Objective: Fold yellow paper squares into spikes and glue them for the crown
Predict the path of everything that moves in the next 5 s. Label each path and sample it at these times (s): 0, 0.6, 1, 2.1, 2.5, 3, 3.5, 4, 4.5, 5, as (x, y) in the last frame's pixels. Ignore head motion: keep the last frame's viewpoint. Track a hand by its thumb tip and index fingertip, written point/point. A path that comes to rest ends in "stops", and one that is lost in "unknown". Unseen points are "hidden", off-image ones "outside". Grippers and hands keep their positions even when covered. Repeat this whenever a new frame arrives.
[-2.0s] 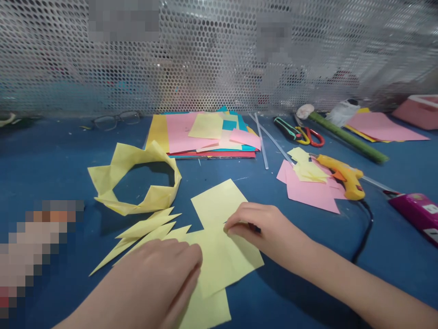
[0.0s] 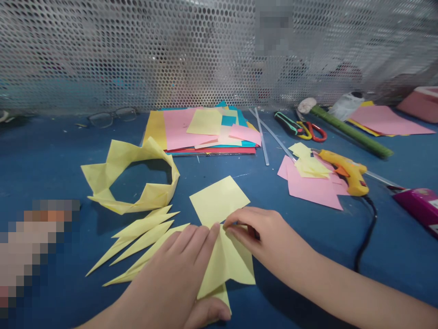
left hand: (231, 313)/(221, 238) (236, 319)/(222, 238) (229, 299)/(226, 235) outside/(223, 240) (232, 295)/(223, 239) (216, 271)/(221, 241) (222, 283)/(221, 243) (224, 292)/(224, 246) (227, 298)/(225, 248) (228, 302)/(223, 246)
right hand: (232, 228)/(223, 230) (233, 230)/(223, 231) (233, 230)/(225, 232) (239, 230)/(232, 232) (237, 227)/(233, 231) (237, 229)/(230, 221) (238, 229)/(234, 233) (237, 225)/(233, 226) (238, 231)/(235, 236) (239, 233)/(236, 239)

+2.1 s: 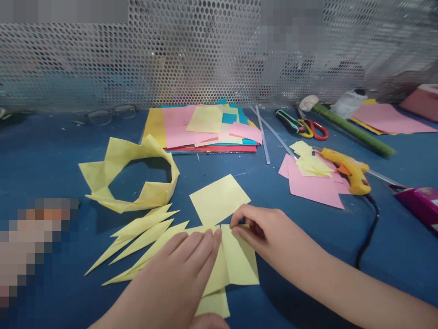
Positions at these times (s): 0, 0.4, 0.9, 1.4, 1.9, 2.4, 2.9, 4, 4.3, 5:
small creased yellow paper, torn into two squares: (229, 257) (230, 256) (230, 251) (230, 252) (232, 250) (233, 250) (233, 249) (239, 247) stops
left hand: outside/(223, 240) (232, 295)/(223, 239) (217, 271)/(221, 241) (223, 282)/(222, 242) (225, 292)/(224, 245) (228, 298)/(225, 247) (228, 301)/(224, 245) (211, 325)/(228, 251) (219, 327)/(228, 248) (217, 316)/(233, 252)
right hand: (239, 229)/(233, 231) (238, 226)/(234, 230) (237, 228)/(231, 220) (238, 229)/(234, 232) (238, 224)/(234, 225) (239, 230)/(236, 235) (240, 232)/(237, 238) (242, 231)/(241, 236) (238, 234)/(237, 233) (243, 239)/(243, 241)

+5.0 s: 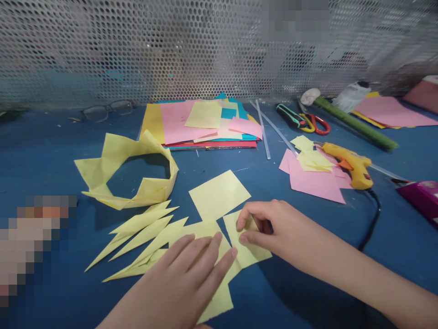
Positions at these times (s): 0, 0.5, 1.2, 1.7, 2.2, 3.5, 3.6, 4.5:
small creased yellow paper, torn into two squares: (242, 241) (241, 241) (241, 240) (242, 240) (244, 239) (216, 241) (220, 236) (273, 200)
left hand: (218, 310)/(233, 247) outside/(237, 257) outside/(239, 261) outside/(237, 260) (203, 321)/(243, 269) (207, 235)/(195, 260) (206, 236)/(202, 255) (188, 235)/(211, 222)
right hand: (243, 235)/(243, 237) (249, 252)/(247, 243) (251, 250)/(252, 247) (252, 248)/(256, 246) (254, 248)/(257, 246) (231, 235)/(235, 239) (235, 224)/(232, 228) (290, 189)/(263, 172)

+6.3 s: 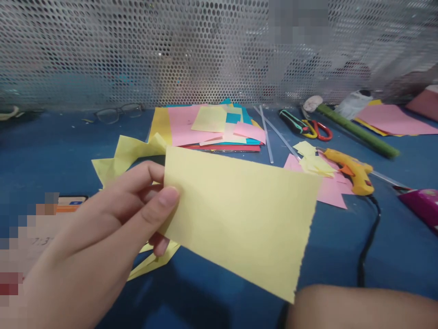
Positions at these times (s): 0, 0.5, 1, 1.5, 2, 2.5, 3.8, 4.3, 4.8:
larger yellow paper rectangle: hidden (225, 193) (232, 223) (227, 243) (229, 228) (228, 239) (226, 232) (227, 232) (219, 266)

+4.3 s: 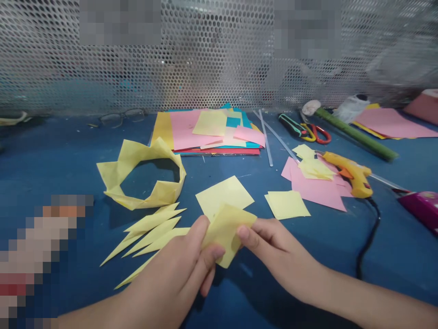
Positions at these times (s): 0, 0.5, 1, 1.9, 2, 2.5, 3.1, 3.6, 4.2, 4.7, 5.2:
larger yellow paper rectangle: (227, 233) (220, 265) (236, 261) (218, 266) (205, 224) (215, 233) (210, 285) (236, 290) (231, 292) (226, 274) (233, 275)
right hand: (233, 226)/(230, 259) (227, 249)/(249, 274) (225, 249)/(222, 252) (243, 243)/(248, 248) (245, 227)/(253, 232) (237, 221)/(246, 223) (236, 237)/(231, 250) (237, 255)/(224, 268) (231, 275)/(220, 249) (227, 235)/(233, 240) (231, 238)/(227, 243)

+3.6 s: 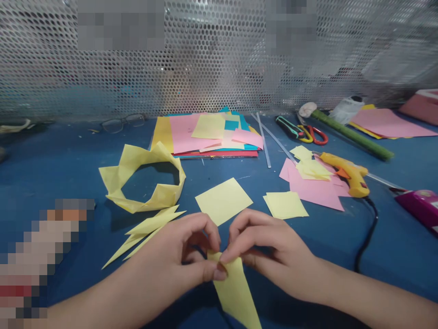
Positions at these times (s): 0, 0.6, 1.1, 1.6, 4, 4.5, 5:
larger yellow paper rectangle: (234, 289) (229, 291) (224, 274) (232, 276) (231, 270) (234, 267) (233, 265)
left hand: (226, 268)/(216, 256) (221, 254)/(214, 256) (209, 247)/(201, 252) (207, 281)/(219, 255) (230, 301)/(218, 246) (232, 301)/(223, 255) (233, 304)/(224, 251)
right hand: (234, 255)/(222, 267) (229, 274)/(219, 249) (226, 236)/(232, 240) (230, 239)/(226, 244) (233, 242)/(220, 241) (235, 242)/(226, 249) (238, 239)/(234, 247)

